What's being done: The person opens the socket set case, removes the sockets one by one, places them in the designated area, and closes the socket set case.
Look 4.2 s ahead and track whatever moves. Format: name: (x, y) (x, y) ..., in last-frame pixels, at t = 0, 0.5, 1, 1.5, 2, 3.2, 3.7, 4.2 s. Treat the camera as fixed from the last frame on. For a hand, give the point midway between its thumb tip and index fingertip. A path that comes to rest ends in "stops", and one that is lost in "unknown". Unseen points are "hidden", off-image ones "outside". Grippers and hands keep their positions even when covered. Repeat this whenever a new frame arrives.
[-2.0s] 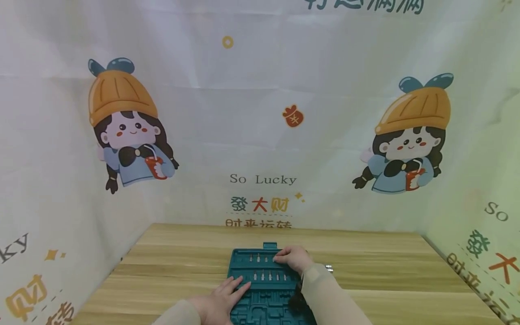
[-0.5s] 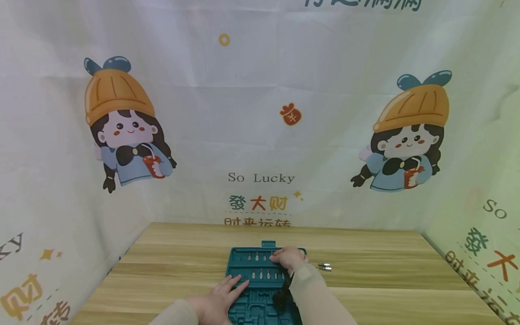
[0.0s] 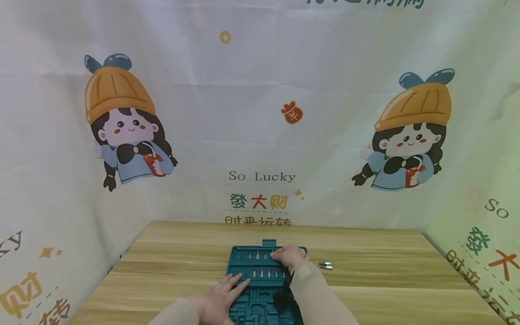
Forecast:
small chrome bit socket: (273, 255) (273, 253) (276, 245) (291, 244) (309, 246) (327, 271) stops
right hand: (266, 248) (266, 246) (267, 240) (281, 241) (299, 241) (317, 265) (318, 266) (317, 262)

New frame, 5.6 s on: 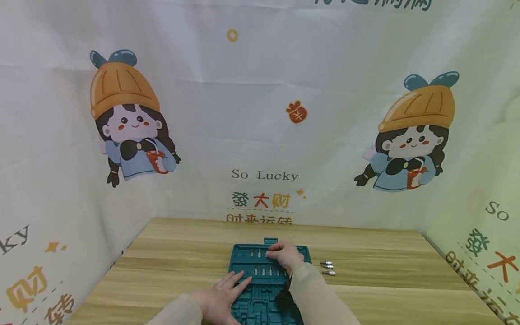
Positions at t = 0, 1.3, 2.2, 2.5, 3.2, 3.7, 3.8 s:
small chrome bit socket: (267, 255) (266, 254) (267, 254) (268, 251) (270, 247) (281, 244) (288, 246)
right hand: (261, 244) (260, 246) (261, 246) (261, 246) (262, 241) (273, 239) (280, 241)

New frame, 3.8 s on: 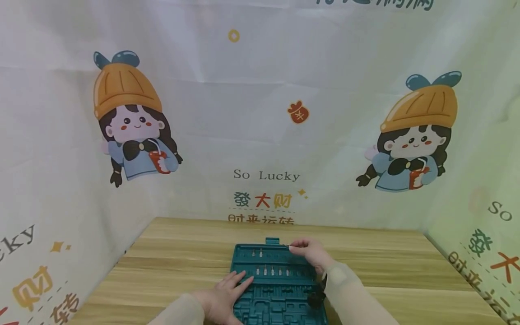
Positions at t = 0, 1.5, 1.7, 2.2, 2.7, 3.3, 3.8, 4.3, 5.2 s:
small chrome bit socket: (290, 246) (333, 276) stops
right hand: (282, 241) (323, 269) (323, 270) (323, 270) (305, 253) (266, 242) (256, 245) stops

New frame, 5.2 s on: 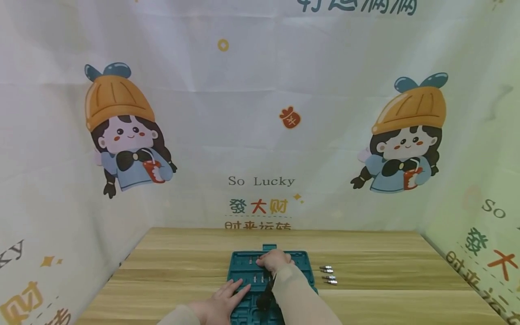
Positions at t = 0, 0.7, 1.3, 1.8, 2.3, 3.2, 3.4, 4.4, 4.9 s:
small chrome bit socket: (258, 262) (258, 260) (261, 252) (278, 252) (302, 254) (333, 276) (335, 284) (332, 288) (332, 288)
right hand: (252, 253) (253, 252) (253, 247) (269, 247) (293, 249) (323, 269) (324, 275) (322, 277) (299, 260)

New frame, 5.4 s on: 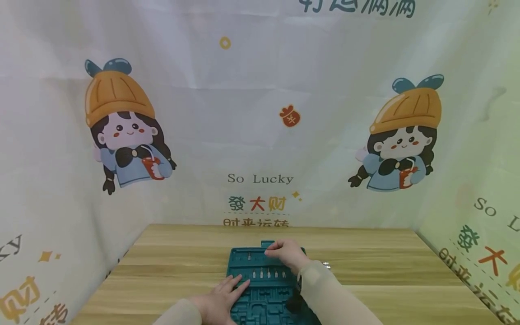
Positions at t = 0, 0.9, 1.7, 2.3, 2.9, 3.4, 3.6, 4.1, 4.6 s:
small chrome bit socket: (249, 257) (249, 257) (248, 258) (249, 257) (249, 252) (254, 246) (261, 245) (292, 250) (320, 273)
left hand: (245, 291) (244, 289) (243, 289) (242, 289) (244, 291) (244, 292) (243, 292) (242, 289) (239, 281)
right hand: (260, 246) (243, 248) (243, 251) (244, 250) (244, 247) (246, 242) (252, 242) (283, 246) (310, 267)

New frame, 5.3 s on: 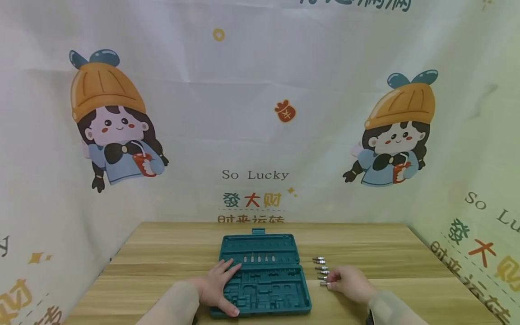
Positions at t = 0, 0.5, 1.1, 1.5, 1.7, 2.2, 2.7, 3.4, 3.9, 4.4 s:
small chrome bit socket: (273, 258) (273, 258) (273, 258) (273, 258) (275, 259) (276, 260) (276, 259) (277, 256) (276, 256) (282, 247)
right hand: (316, 276) (317, 277) (279, 240) (267, 245) (267, 250) (266, 251) (266, 250) (267, 249) (266, 248) (272, 242)

